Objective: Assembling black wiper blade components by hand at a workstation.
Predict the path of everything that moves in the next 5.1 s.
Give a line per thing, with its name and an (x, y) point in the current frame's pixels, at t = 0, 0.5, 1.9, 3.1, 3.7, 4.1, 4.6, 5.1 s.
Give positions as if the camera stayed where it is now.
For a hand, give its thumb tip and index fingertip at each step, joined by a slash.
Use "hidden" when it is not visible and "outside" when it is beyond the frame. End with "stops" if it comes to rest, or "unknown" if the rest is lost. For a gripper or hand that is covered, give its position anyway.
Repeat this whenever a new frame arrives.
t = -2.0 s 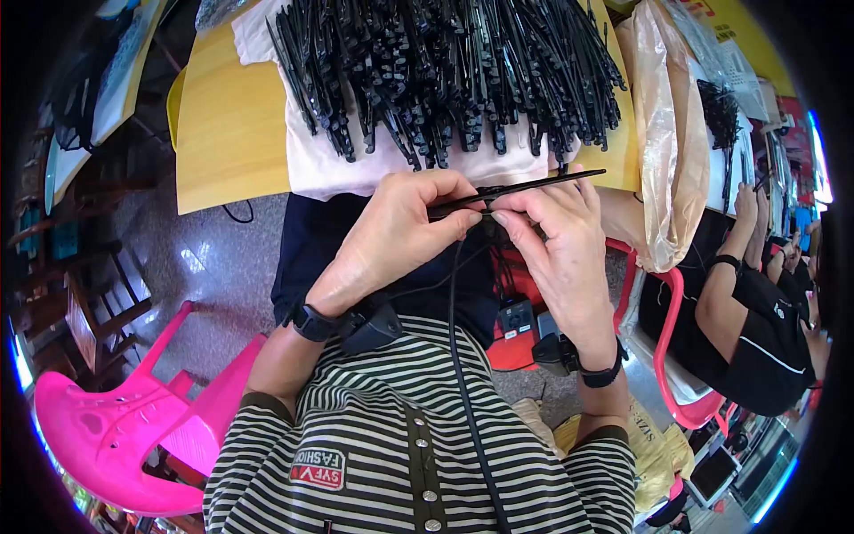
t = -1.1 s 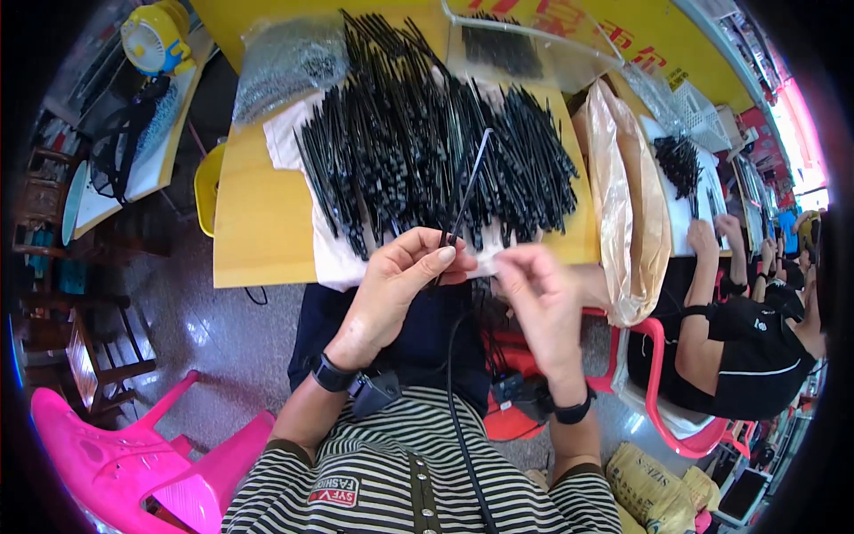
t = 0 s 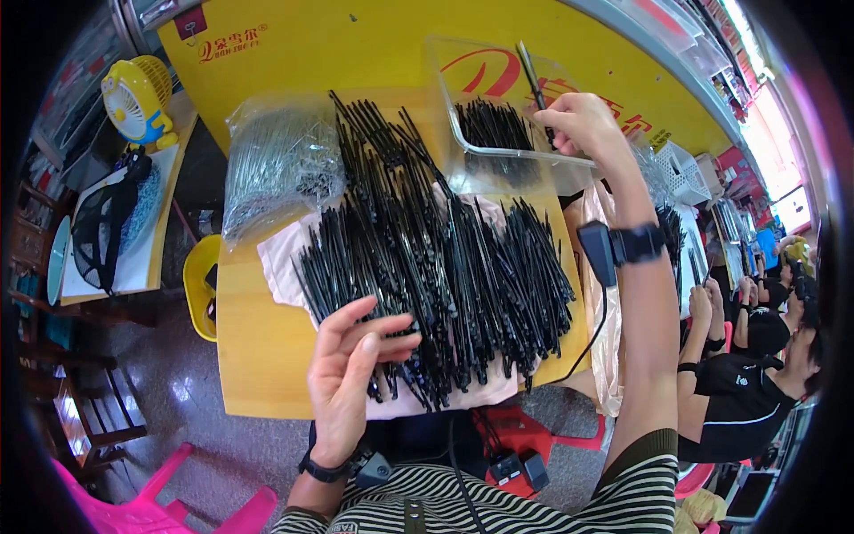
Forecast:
black hinged rod assembly: hidden hidden hidden (507, 361) (484, 371) (484, 391) (489, 396) (498, 396)
left hand: (368, 335)/(368, 298) (351, 338)/(354, 315) (411, 392)/(427, 382) (486, 406)/(483, 390) (464, 407)/(464, 399) (452, 420)/(453, 410) stops
right hand: (541, 110)/(551, 118) (524, 133)/(537, 140) (501, 302)/(511, 297) (465, 423)/(482, 415) (519, 409)/(523, 400) (495, 413)/(501, 409) (485, 419)/(489, 413) (482, 418)/(487, 415)

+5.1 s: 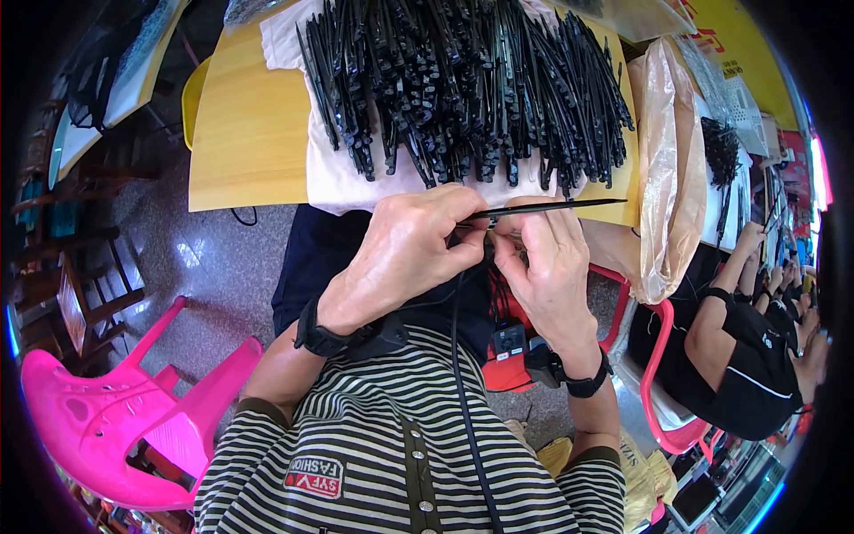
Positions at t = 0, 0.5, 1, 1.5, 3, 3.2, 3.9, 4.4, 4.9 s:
black hinged rod assembly: (531, 208) (483, 202) (453, 179) (437, 179) (409, 197) (406, 193) (318, 166) (341, 170) (411, 199)
thin silver wire: hidden (472, 246) (469, 219) (566, 178) (521, 209) (518, 209) (407, 190) (428, 167) (472, 181)
left hand: (474, 233)/(473, 215) (474, 213)/(468, 217) (440, 184)/(451, 198) (435, 190)/(443, 195) (398, 167)/(423, 167) (395, 164)/(420, 164) (288, 123)/(312, 116) (300, 122)/(321, 112) (393, 175)/(408, 174)
right hand: (504, 239)/(512, 230) (511, 262)/(519, 250) (500, 235)/(510, 224) (570, 214)/(565, 202) (492, 214)/(483, 203) (492, 212)/(482, 202) (482, 206)/(432, 189) (521, 186)/(503, 165) (544, 167)/(529, 148)

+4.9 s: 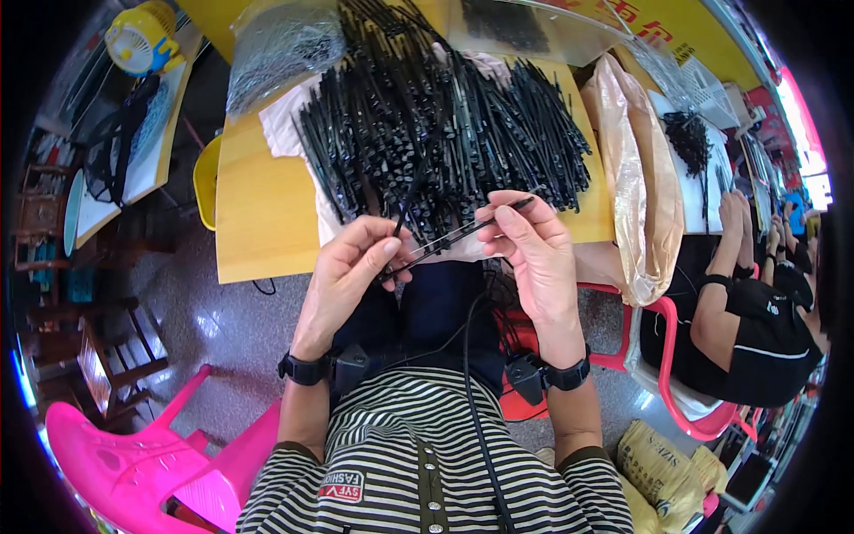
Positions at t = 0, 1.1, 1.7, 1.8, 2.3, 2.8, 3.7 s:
black hinged rod assembly: (407, 256) (458, 227) (456, 226) (456, 228) (458, 221) (471, 215) (469, 128)
thin silver wire: (454, 234) (478, 220) (496, 213) (497, 214) hidden hidden hidden
left hand: (390, 239)/(402, 236) (433, 251)/(430, 247) (428, 241)/(434, 235) (427, 236)/(432, 232) (439, 237)/(444, 234) (447, 240)/(448, 237) (477, 177)/(486, 183)
right hand: (510, 210)/(496, 196) (502, 206)/(498, 192) (480, 218)/(472, 215) (479, 216)/(470, 213) (472, 217)/(469, 213) (468, 226)/(474, 213) (469, 219)/(485, 199)

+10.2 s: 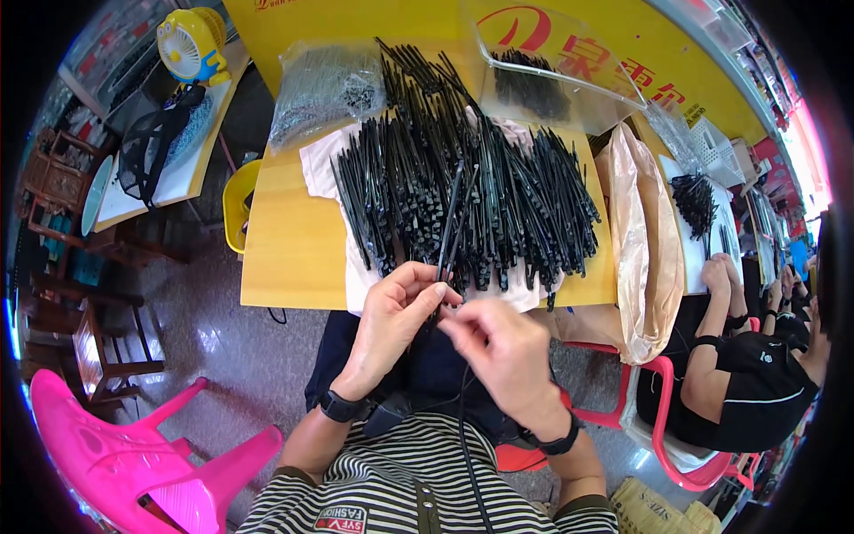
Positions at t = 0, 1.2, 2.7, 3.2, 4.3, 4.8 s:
black hinged rod assembly: (447, 247) (471, 298) (439, 315) (442, 311) (430, 317) (431, 309)
thin silver wire: hidden hidden (479, 331) (478, 318) (564, 267) (501, 298)
left hand: (442, 286)/(445, 283) (450, 325)/(443, 315) (435, 320)/(445, 337) (435, 302)/(448, 318) (434, 297)/(448, 318) (433, 292)/(449, 306)
right hand: (452, 326)/(466, 321) (474, 321)/(479, 312) (518, 329)/(516, 320) (464, 329)/(461, 317) (545, 280)/(537, 283) (478, 313)/(467, 310)

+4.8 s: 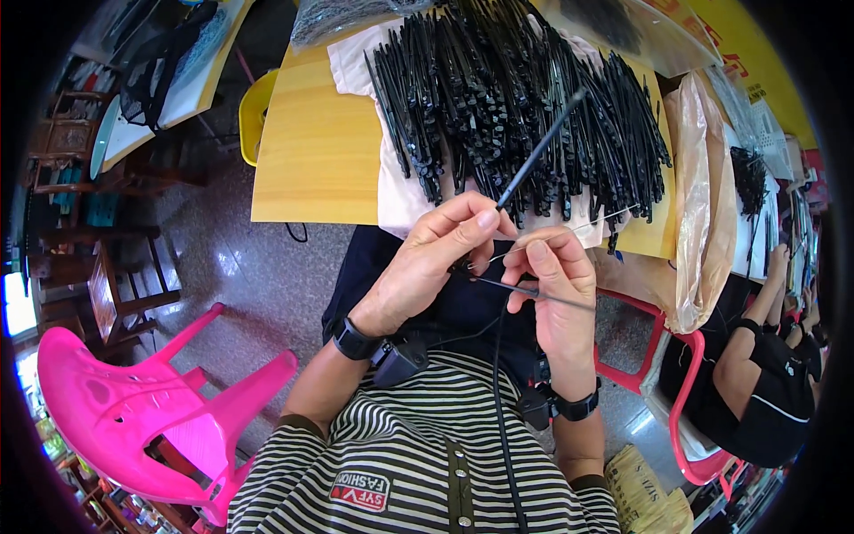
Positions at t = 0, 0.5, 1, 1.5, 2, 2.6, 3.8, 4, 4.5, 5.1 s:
black hinged rod assembly: (483, 234) (477, 242) (482, 245) (479, 246) (477, 245) (475, 242) (474, 237) (459, 234) (446, 230) (443, 244)
thin silver wire: (567, 231) (548, 246) (555, 238) (552, 243) (550, 243) (547, 243) (533, 253) (510, 271) (496, 268) (515, 271)
left hand: (489, 212)/(505, 233) (484, 207)/(496, 226) (486, 207)/(498, 228) (479, 204)/(499, 224) (464, 194)/(487, 222) (459, 192)/(484, 220) (467, 198)/(481, 221) (446, 189)/(467, 206) (416, 179)/(445, 188) (431, 192)/(450, 216)

